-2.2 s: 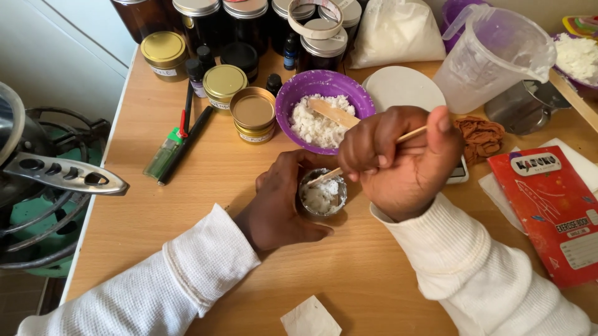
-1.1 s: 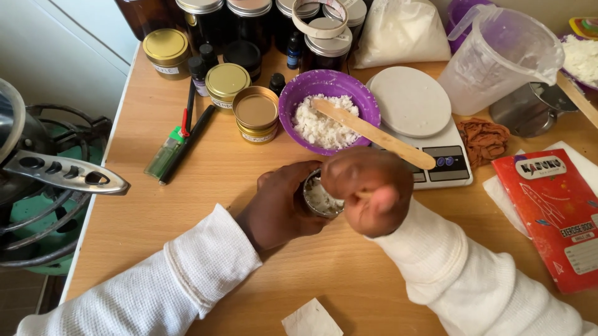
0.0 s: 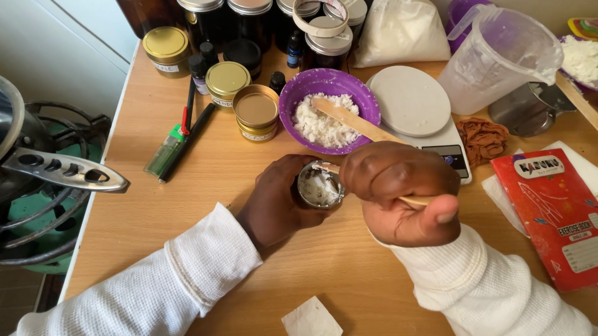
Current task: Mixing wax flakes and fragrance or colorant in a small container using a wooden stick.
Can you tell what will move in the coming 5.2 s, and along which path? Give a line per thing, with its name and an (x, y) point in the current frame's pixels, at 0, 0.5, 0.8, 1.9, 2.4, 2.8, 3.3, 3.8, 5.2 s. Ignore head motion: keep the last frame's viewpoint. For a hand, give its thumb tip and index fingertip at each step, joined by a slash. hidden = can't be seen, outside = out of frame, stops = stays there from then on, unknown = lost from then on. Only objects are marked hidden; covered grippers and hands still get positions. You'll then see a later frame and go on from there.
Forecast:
flat wooden stick: (378, 187) (382, 176) (370, 156) (346, 159) (361, 151) (361, 152) (346, 144) (337, 137) (349, 142)
left hand: (332, 212)/(323, 166) (332, 218)/(328, 169) (330, 217)/(323, 163) (332, 229)/(329, 183) (330, 231)/(329, 160) (340, 213)/(330, 185) (338, 218)/(326, 188) (333, 226)/(318, 199) (331, 218)/(331, 176)
right hand: (452, 204)/(390, 207) (435, 179)/(377, 191) (430, 133)/(374, 166) (384, 132)/(353, 155) (406, 89)/(374, 123) (378, 116)/(358, 140) (365, 109)/(345, 136) (385, 93)/(352, 132) (393, 111)/(365, 147)

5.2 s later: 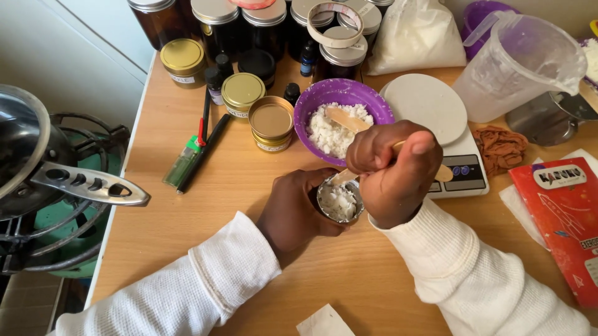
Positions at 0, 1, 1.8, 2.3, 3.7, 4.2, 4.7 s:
flat wooden stick: (370, 162) (371, 216) (390, 173) (421, 187) (410, 210) (392, 233) (379, 196)
left hand: (347, 231)/(347, 189) (339, 230)/(339, 196) (348, 239)/(340, 175) (344, 225)/(335, 169) (348, 229)/(346, 181) (345, 227)/(346, 183) (343, 222)/(341, 179)
right hand: (418, 136)/(385, 165) (417, 234)/(354, 219) (413, 148)/(386, 190) (481, 168)/(440, 206) (511, 250)/(417, 227) (447, 275)/(381, 231) (428, 203)/(369, 203)

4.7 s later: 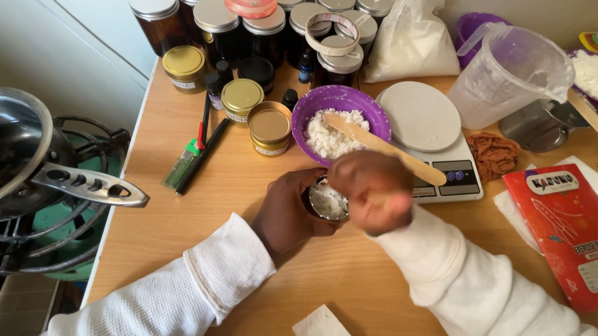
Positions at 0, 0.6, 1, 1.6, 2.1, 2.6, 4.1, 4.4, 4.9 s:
small open metal tin: (328, 199) (331, 196) (330, 195) (322, 198) (317, 204) (327, 196) (344, 105) stops
flat wooden stick: (372, 198) (389, 164) (399, 183) (379, 218) (351, 206) (377, 167) (420, 129) (418, 131) (416, 131)
left hand: (339, 225)/(337, 183) (333, 223)/(332, 171) (345, 225)/(331, 178) (336, 229)/(337, 188) (328, 220)/(330, 194) (329, 224)/(325, 170) (340, 111)/(364, 86) (335, 107)/(361, 85) (335, 114)/(360, 94)
right hand: (418, 204)/(363, 204) (462, 135)/(396, 183) (477, 182)/(400, 202) (426, 251)/(370, 225) (381, 217)/(341, 217) (446, 137)/(389, 186) (417, 125)/(403, 124) (411, 128)/(397, 129) (401, 123)/(385, 121)

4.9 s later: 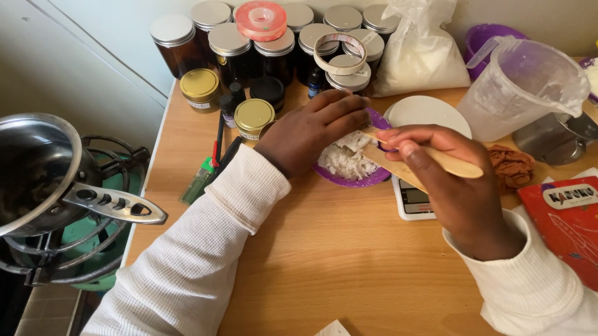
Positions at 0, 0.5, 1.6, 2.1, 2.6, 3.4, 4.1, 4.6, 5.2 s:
small open metal tin: (355, 122) (351, 123) (352, 116) (345, 128) (345, 118) (341, 125) (337, 113) (343, 131) (352, 129)
flat wooden stick: (420, 153) (425, 155) (420, 155) (412, 154) (427, 133) (414, 136) (415, 128) (411, 150) (413, 163)
left hand: (343, 132)/(367, 113) (344, 129)/(367, 108) (340, 128)/(358, 100) (344, 131)/(364, 108) (338, 125)/(360, 98) (335, 133)/(369, 104) (345, 142)/(338, 82) (339, 128)/(358, 103) (340, 132)/(362, 111)
right hand: (406, 146)/(390, 142) (414, 149)/(396, 144) (419, 150)/(393, 138) (407, 150)/(387, 133) (438, 129)/(413, 100) (462, 119)/(393, 123) (447, 125)/(415, 108) (407, 159)/(381, 142) (403, 157)/(383, 152)

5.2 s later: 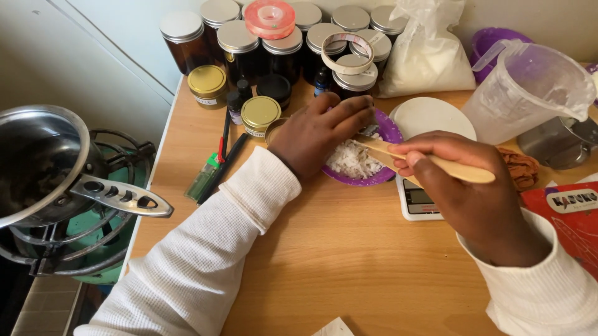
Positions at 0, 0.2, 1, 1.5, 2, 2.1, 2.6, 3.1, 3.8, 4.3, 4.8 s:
small open metal tin: (361, 127) (356, 120) (358, 125) (360, 124) (355, 117) (356, 117) (357, 120) (344, 111) (343, 226) (336, 231) (336, 231)
flat wooden stick: (422, 160) (424, 164) (435, 144) (427, 160) (436, 135) (434, 136) (434, 161) (430, 164) (408, 146) (385, 131) (331, 92)
left hand: (348, 129)/(371, 109) (344, 125)/(369, 100) (339, 122)/(367, 106) (342, 124)/(369, 106) (341, 115)/(366, 101) (340, 116)/(364, 102) (342, 119)/(371, 115) (331, 111)/(361, 90) (349, 263)/(341, 202) (408, 181)/(367, 85) (353, 49)/(329, 31)
right hand: (413, 153)/(392, 148) (410, 161)/(395, 145) (433, 139)/(407, 137) (414, 157)/(393, 152) (443, 129)/(420, 133) (444, 129)/(418, 132) (427, 166)/(403, 160) (415, 160)/(397, 159) (397, 156)/(408, 130) (398, 162)/(392, 110) (415, 184)/(417, 169)

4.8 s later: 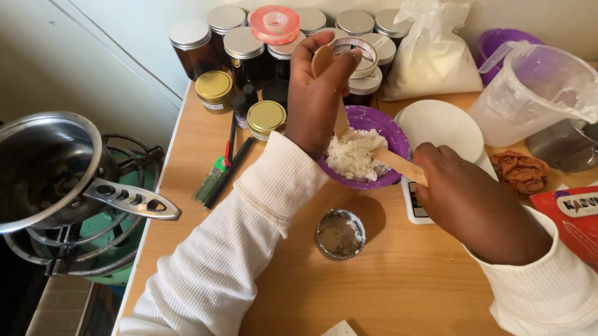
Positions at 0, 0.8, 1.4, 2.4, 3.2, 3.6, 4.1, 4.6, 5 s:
flat wooden stick: (334, 98) (312, 93) (309, 110) (312, 107) (320, 115) (309, 92) (314, 98) (328, 111) (315, 109)
flat wooden stick: (411, 171) (372, 153) (365, 165) (371, 168) (364, 156) (384, 154) (395, 151) (362, 151) (364, 152)
left hand: (354, 55)/(331, 38) (305, 43)/(304, 62) (262, 60)/(285, 81) (252, 47)/(274, 72) (277, 62)/(298, 84) (306, 25)/(291, 43) (305, 19)/(317, 37) (292, 60)/(313, 97) (257, 59)/(291, 91)
right hand: (419, 188)/(421, 173) (397, 196)/(389, 149) (386, 214)/(375, 167) (394, 208)/(379, 164) (377, 213)/(374, 161) (406, 186)/(392, 148) (409, 172)/(403, 154) (380, 200)/(374, 151) (383, 208)/(373, 158)

